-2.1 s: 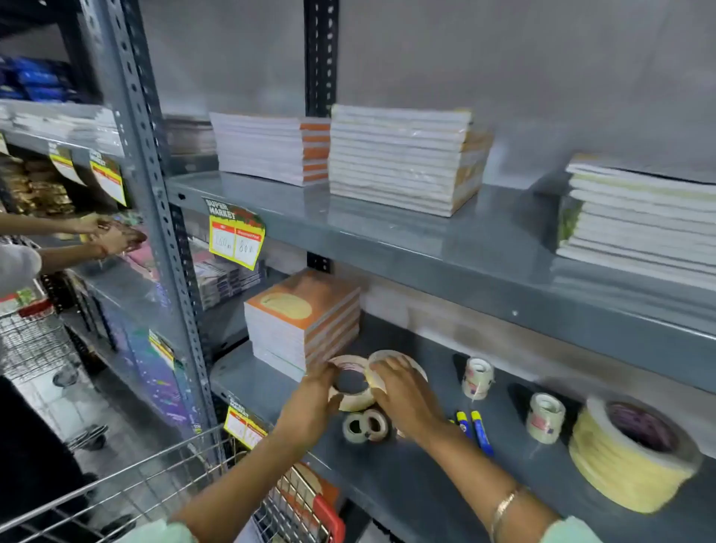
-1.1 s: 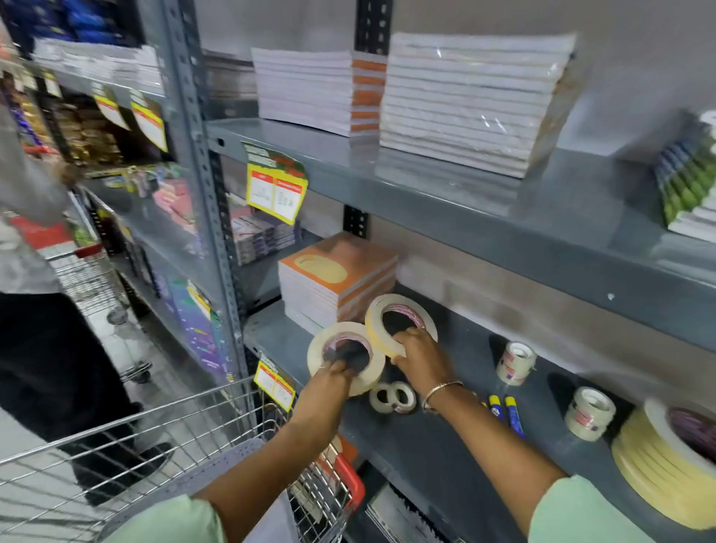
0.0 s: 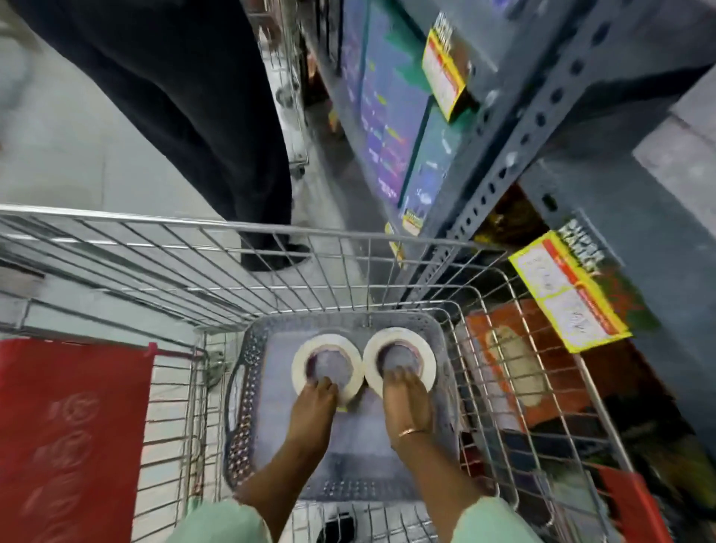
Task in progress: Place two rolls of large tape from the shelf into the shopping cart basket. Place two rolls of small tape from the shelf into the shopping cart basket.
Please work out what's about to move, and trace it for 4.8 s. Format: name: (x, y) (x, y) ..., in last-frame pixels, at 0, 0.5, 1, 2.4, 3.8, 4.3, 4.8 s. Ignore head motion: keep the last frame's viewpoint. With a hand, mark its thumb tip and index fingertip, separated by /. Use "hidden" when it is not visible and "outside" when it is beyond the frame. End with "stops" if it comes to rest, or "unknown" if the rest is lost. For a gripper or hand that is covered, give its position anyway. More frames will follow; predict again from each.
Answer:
small clear tape rolls: outside outside outside outside (444, 324) (400, 426) (403, 435)
left hand: (329, 395)/(333, 391) (326, 401)/(332, 387) (393, 356)/(393, 320) outside (369, 370)/(373, 333) (362, 439)/(369, 417) (380, 454)/(382, 417)
right hand: (384, 426)/(391, 419) (383, 407)/(383, 409) (460, 327)/(450, 310) outside (441, 337)/(427, 303) (408, 422)/(408, 406) (407, 426)/(411, 411)

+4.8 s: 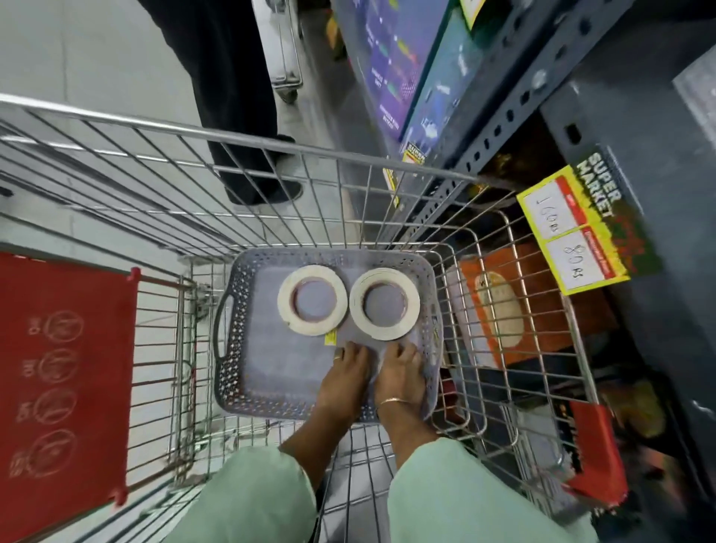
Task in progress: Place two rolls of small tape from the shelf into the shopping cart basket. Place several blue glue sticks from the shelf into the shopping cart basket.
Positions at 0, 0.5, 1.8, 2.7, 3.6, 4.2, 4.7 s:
blue glue stick with yellow cap: outside outside outside (253, 353) hidden hidden hidden
blue glue stick with yellow cap: hidden outside outside (281, 358) hidden hidden hidden
left hand: (364, 382)/(368, 351) (447, 314)/(437, 254) outside (251, 353)/(243, 361) (294, 311)/(291, 311) outside outside
right hand: (392, 359)/(396, 346) (505, 298)/(513, 270) outside (288, 346)/(294, 347) (355, 311)/(361, 305) outside outside

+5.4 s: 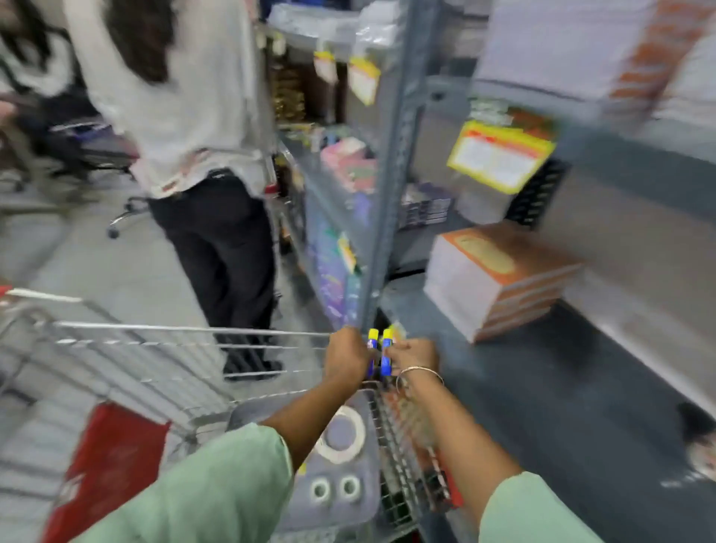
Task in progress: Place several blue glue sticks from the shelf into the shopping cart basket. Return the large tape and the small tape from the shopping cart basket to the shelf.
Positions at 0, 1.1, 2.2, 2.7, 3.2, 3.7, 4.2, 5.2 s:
large cream masking tape roll: (285, 435) (285, 435) (259, 403) (417, 453) (660, 530) (641, 531) (640, 533) outside
large cream masking tape roll: (339, 433) (339, 433) (330, 391) (619, 437) outside (705, 523) (669, 515) outside
blue glue stick with yellow cap: (373, 352) (245, 491) hidden hidden hidden hidden hidden hidden
left hand: (360, 356)/(351, 369) (247, 489)/(240, 489) (265, 426)/(268, 429) unknown
right hand: (376, 361)/(375, 366) (278, 479)/(281, 480) (330, 426)/(329, 416) (602, 467)/(593, 446) outside outside/(668, 502) outside/(636, 499) outside

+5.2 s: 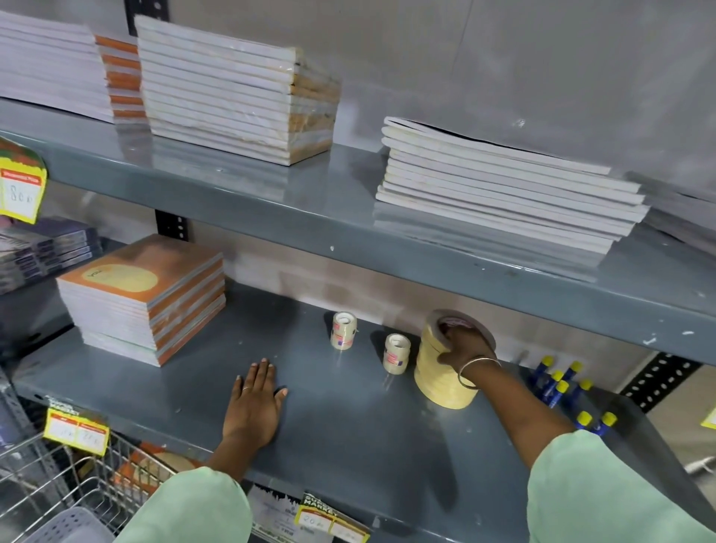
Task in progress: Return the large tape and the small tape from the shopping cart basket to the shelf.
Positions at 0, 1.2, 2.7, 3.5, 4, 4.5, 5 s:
small clear tape rolls: outside outside (116, 429) (316, 392) stops
small clear tape rolls: outside outside (148, 401) (354, 389) (344, 318) stops
left hand: (283, 383)/(269, 359) outside (113, 444)/(123, 406) (317, 377)/(300, 343) (288, 376)/(275, 350) stops
right hand: (441, 358)/(445, 333) (31, 512)/(27, 467) (148, 402)/(142, 393) (352, 399)/(342, 357) (348, 325)/(343, 309) (336, 318)/(335, 301) (324, 317)/(325, 288)

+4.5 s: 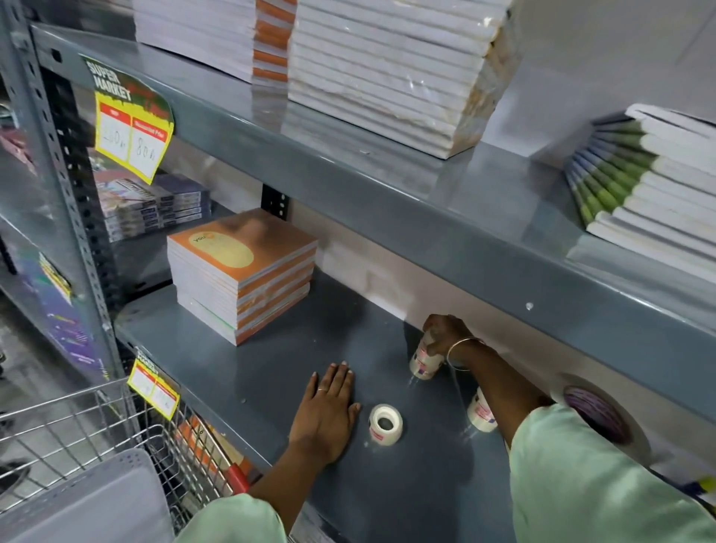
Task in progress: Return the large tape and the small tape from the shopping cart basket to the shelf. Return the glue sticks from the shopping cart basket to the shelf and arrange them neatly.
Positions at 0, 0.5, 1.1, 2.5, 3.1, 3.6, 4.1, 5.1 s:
small clear tape rolls: (385, 424) (385, 424) (399, 412) (494, 385) hidden hidden hidden (496, 386)
blue glue stick with yellow cap: hidden hidden hidden hidden hidden outside outside (292, 386)
blue glue stick with yellow cap: hidden hidden hidden hidden hidden outside outside (330, 411)
left hand: (359, 394)/(350, 360) (359, 395)/(349, 361) (358, 395)/(349, 361) (358, 395)/(349, 362) (168, 398)/(170, 383) outside outside (309, 400)/(308, 397)
right hand: (428, 347)/(428, 324) (413, 341)/(421, 306) (407, 417)/(401, 394) (490, 409)/(484, 367) (318, 292)/(316, 278) outside outside (353, 408)/(348, 404)

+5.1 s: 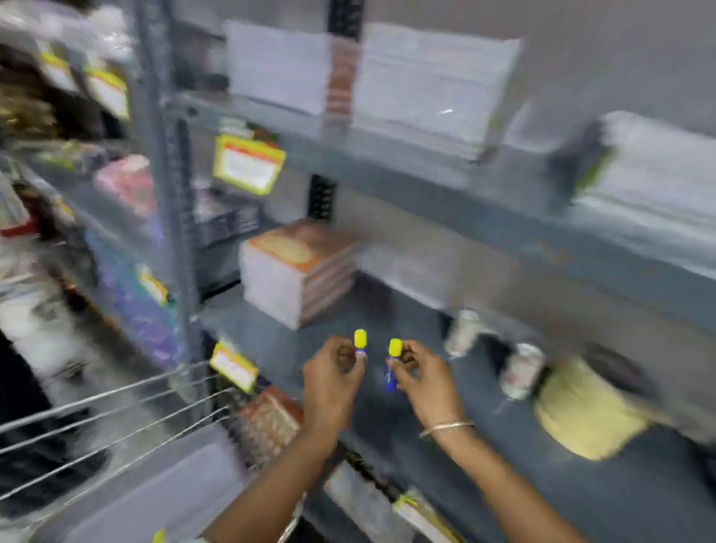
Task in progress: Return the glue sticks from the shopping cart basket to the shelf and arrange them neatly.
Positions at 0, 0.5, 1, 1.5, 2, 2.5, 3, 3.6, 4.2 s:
blue glue stick with yellow cap: (360, 347) outside outside outside hidden hidden hidden hidden hidden
blue glue stick with yellow cap: (394, 363) outside outside outside hidden hidden hidden hidden hidden
blue glue stick with yellow cap: hidden hidden hidden hidden hidden outside outside outside (432, 387)
blue glue stick with yellow cap: hidden hidden hidden hidden hidden outside outside (109, 531) (517, 388)
left hand: (374, 358)/(373, 356) outside outside outside (426, 418)/(427, 408) outside outside outside (435, 422)/(443, 414)
right hand: (409, 366)/(405, 363) outside outside outside (536, 360)/(563, 337) (135, 465)/(138, 459) outside (127, 528)/(131, 533) (512, 408)/(513, 395)

